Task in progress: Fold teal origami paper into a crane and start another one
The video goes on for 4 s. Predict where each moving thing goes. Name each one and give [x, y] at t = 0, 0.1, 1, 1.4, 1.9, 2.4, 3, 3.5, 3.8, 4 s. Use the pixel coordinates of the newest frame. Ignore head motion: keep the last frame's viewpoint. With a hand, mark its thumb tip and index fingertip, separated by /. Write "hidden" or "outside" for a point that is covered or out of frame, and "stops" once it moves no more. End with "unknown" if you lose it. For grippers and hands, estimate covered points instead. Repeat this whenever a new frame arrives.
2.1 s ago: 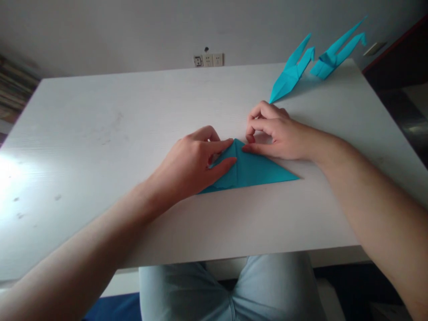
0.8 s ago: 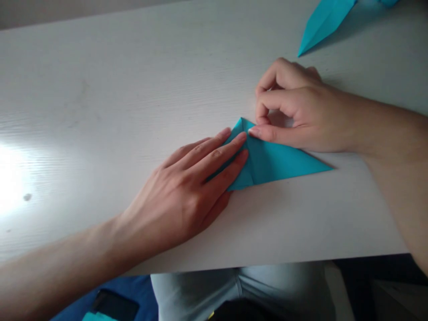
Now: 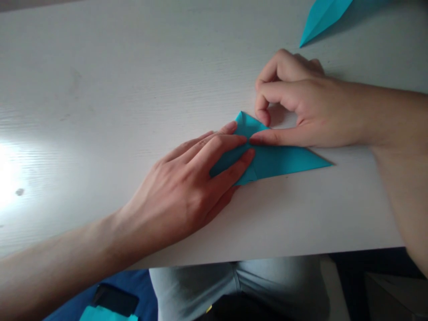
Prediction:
partly folded teal origami paper: [257, 157] [257, 156] [257, 158] [256, 158] [257, 159] [257, 159] [257, 158] [254, 155] [253, 158] [244, 151]
left hand: [229, 179]/[256, 162] [230, 177]/[251, 160] [234, 181]/[246, 164] [236, 180]/[249, 166] [233, 181]/[252, 166] [235, 180]/[248, 161] [233, 178]/[249, 159] [235, 227]/[246, 159] [222, 257]/[219, 176] [212, 254]/[202, 194]
right hand: [242, 138]/[263, 125] [241, 139]/[262, 125] [250, 136]/[263, 129] [253, 139]/[238, 114] [249, 135]/[234, 125] [252, 133]/[234, 124] [253, 133]/[238, 123] [253, 128]/[240, 117] [248, 133]/[239, 118] [247, 129]/[238, 118]

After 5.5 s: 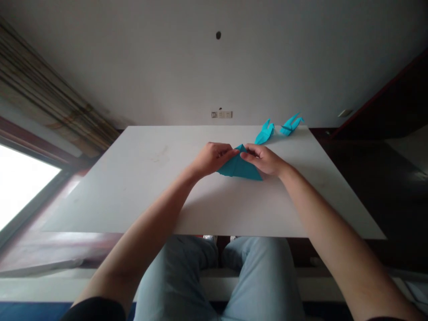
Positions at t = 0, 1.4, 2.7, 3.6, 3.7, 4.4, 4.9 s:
partly folded teal origami paper: [239, 166] [244, 137] [238, 142] [228, 140] [228, 140] [233, 154] [230, 159]
left hand: [240, 151]/[223, 160] [220, 128]/[220, 138] [237, 143]/[235, 145] [228, 151]/[233, 139] [228, 150]/[235, 137] [219, 151]/[229, 135] [217, 154]/[230, 146]
right hand: [236, 156]/[243, 160] [265, 125]/[267, 132] [245, 141]/[249, 141] [232, 160]/[243, 138] [230, 166]/[241, 136] [236, 146]/[230, 144] [237, 155]/[228, 153]

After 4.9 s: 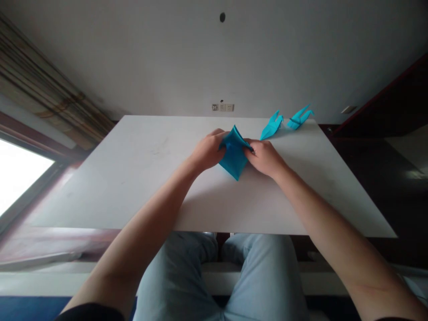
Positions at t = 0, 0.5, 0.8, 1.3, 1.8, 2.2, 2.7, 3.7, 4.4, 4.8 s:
partly folded teal origami paper: [235, 153] [236, 161] [236, 162] [237, 161] [238, 160] [238, 159] [238, 160] [237, 161] [238, 162] [236, 165]
left hand: [221, 148]/[234, 139] [222, 164]/[235, 145] [228, 170]/[234, 147] [227, 170]/[237, 149] [231, 168]/[238, 146] [232, 168]/[237, 145] [231, 168]/[240, 147] [235, 173]/[240, 148] [235, 175]/[237, 146] [239, 187]/[239, 146]
right hand: [243, 149]/[232, 147] [252, 159]/[233, 152] [251, 161]/[234, 152] [239, 174]/[233, 143] [240, 179]/[232, 143] [241, 167]/[234, 141] [240, 164]/[236, 144] [241, 166]/[236, 146] [246, 166]/[235, 158] [245, 169]/[235, 165]

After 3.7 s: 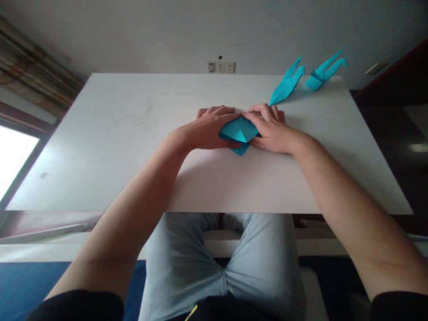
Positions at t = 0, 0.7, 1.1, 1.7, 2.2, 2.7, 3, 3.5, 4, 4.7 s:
left hand: [237, 147]/[244, 117] [237, 150]/[240, 114] [241, 163]/[242, 114] [239, 146]/[237, 112] [243, 151]/[234, 111] [245, 151]/[235, 110] [231, 131]/[231, 112] [247, 124]/[246, 107] [241, 127]/[235, 107] [237, 135]/[233, 112]
right hand: [244, 140]/[238, 114] [250, 138]/[238, 130] [249, 143]/[238, 138] [247, 125]/[244, 118] [247, 129]/[235, 119] [258, 142]/[252, 127] [257, 145]/[252, 126] [255, 144]/[251, 126] [254, 145]/[251, 124] [254, 149]/[253, 127]

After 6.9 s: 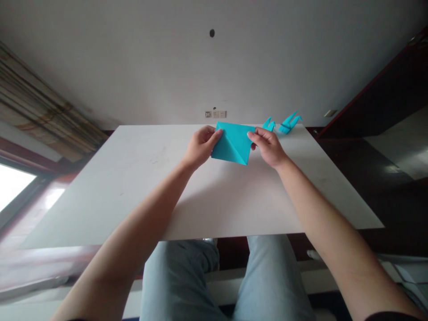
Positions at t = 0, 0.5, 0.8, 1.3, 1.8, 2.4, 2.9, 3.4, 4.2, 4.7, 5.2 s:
partly folded teal origami paper: [233, 144] [229, 130] [234, 132] [233, 131] [233, 131] [235, 134] [235, 137] [235, 141] [236, 163] [238, 167] [238, 161]
left hand: [226, 128]/[215, 138] [224, 131]/[207, 130] [227, 133]/[218, 134] [224, 135]/[217, 122] [222, 135]/[215, 126] [223, 135]/[219, 128] [223, 138]/[222, 126] [225, 138]/[222, 130] [239, 138]/[224, 152] [246, 148]/[230, 155] [243, 143]/[231, 147]
right hand: [247, 132]/[253, 145] [243, 133]/[250, 138] [250, 127]/[254, 130] [249, 130]/[251, 126] [249, 131]/[251, 126] [246, 135]/[246, 126] [243, 134]/[244, 126] [242, 136]/[244, 127] [239, 142]/[245, 148] [239, 147]/[246, 152] [237, 154]/[237, 143]

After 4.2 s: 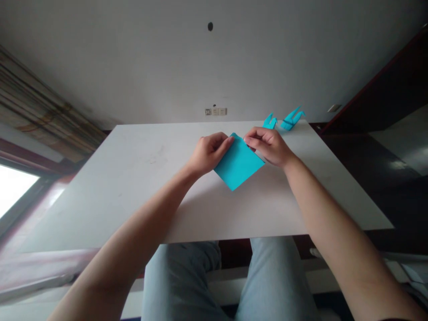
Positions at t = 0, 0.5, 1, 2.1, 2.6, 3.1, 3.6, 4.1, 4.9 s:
partly folded teal origami paper: [237, 162] [238, 167] [238, 161] [247, 153] [245, 149] [244, 144] [243, 145] [234, 172] [237, 176]
left hand: [240, 136]/[224, 151] [247, 147]/[231, 154] [243, 141]/[231, 146] [240, 137]/[227, 144] [235, 135]/[224, 144] [227, 141]/[219, 136] [227, 140]/[228, 136] [225, 159]/[227, 158] [227, 173]/[235, 166]
right hand: [239, 140]/[246, 146] [240, 146]/[247, 151] [238, 153]/[238, 142] [245, 138]/[247, 128] [243, 139]/[247, 127] [245, 134]/[249, 119] [244, 133]/[248, 118] [237, 167]/[236, 156] [237, 166]/[234, 161]

